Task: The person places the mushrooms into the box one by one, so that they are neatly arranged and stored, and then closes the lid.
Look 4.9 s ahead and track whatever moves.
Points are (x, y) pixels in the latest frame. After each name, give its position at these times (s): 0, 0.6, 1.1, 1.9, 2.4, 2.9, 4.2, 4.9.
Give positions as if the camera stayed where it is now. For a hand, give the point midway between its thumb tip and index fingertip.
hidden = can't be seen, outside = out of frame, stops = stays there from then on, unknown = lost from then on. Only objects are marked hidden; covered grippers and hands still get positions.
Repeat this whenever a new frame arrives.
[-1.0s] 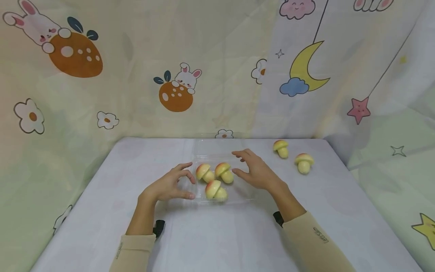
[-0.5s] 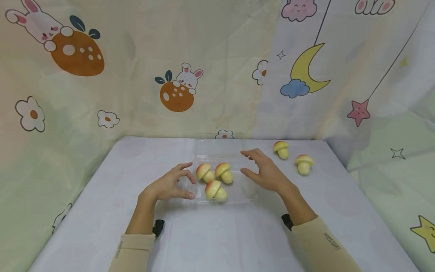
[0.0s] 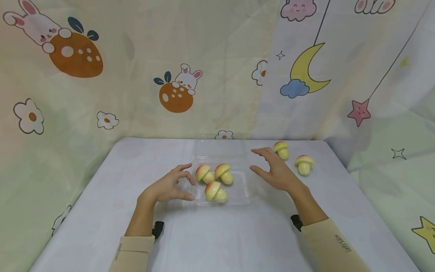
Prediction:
yellow toy mushroom with reddish cap: (304, 164) (304, 164) (304, 164) (304, 164) (304, 165) (302, 165) (298, 164) (285, 162)
right hand: (254, 160) (277, 158) (290, 155) (304, 153) (305, 156) (301, 160) (296, 158) (284, 157)

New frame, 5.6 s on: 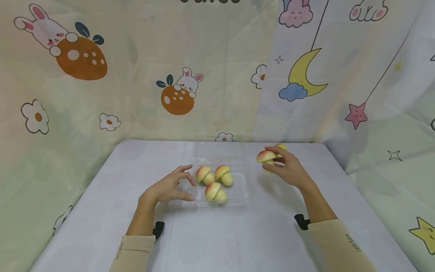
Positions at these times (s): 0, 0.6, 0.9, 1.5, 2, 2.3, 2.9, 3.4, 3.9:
yellow toy mushroom with reddish cap: (266, 159) (250, 160) (247, 161) (243, 164) (240, 168) (237, 171) stops
right hand: (266, 158) (249, 161) (246, 160) (242, 164) (239, 168) (237, 171) stops

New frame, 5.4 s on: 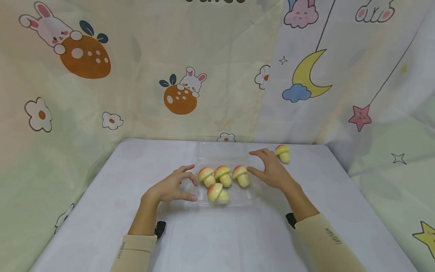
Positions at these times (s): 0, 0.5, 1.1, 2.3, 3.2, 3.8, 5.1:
yellow toy mushroom with reddish cap: (283, 153) (283, 153) (283, 153) (283, 153) (280, 153) (280, 157) (273, 159)
right hand: (251, 162) (262, 160) (270, 157) (279, 152) (279, 155) (280, 158) (273, 159)

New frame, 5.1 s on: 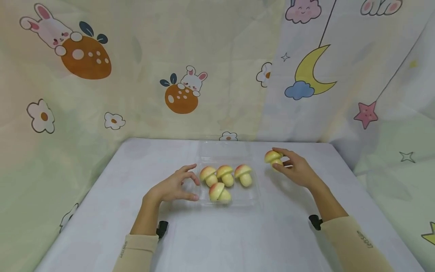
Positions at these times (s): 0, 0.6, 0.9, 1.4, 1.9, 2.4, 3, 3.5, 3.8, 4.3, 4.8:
yellow toy mushroom with reddish cap: (274, 159) (265, 162) (260, 165) (252, 170) (245, 177) (241, 181) (238, 183) (238, 188) stops
right hand: (275, 158) (267, 162) (262, 165) (254, 171) (247, 178) (242, 183) (239, 186) (239, 190) (238, 188) (223, 189) (219, 191)

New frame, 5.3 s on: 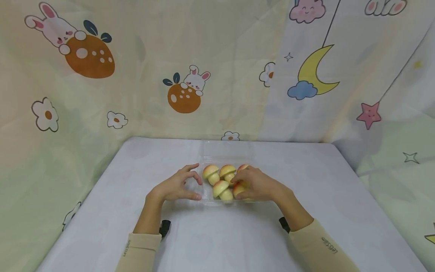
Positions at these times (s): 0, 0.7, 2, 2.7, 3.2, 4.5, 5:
left hand: (201, 192) (202, 190) (206, 149) (196, 124) (191, 144) (196, 195) (195, 203)
right hand: (235, 192) (239, 186) (256, 143) (264, 129) (269, 140) (266, 201) (263, 206)

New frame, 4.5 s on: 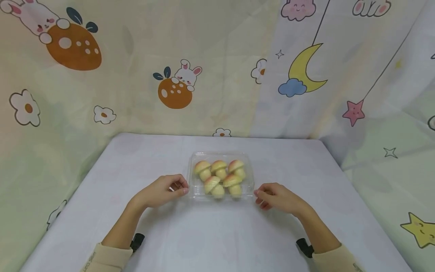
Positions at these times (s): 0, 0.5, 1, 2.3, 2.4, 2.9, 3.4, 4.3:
clear plastic box with hinged lid: (220, 177) (220, 177) (221, 177) (222, 172) (222, 172) (222, 171) (222, 168) (222, 165)
left hand: (188, 192) (187, 200) (189, 201) (191, 193) (191, 192) (195, 190) (197, 186) (195, 182)
right hand: (257, 196) (255, 201) (255, 201) (251, 195) (251, 195) (250, 190) (248, 188) (247, 184)

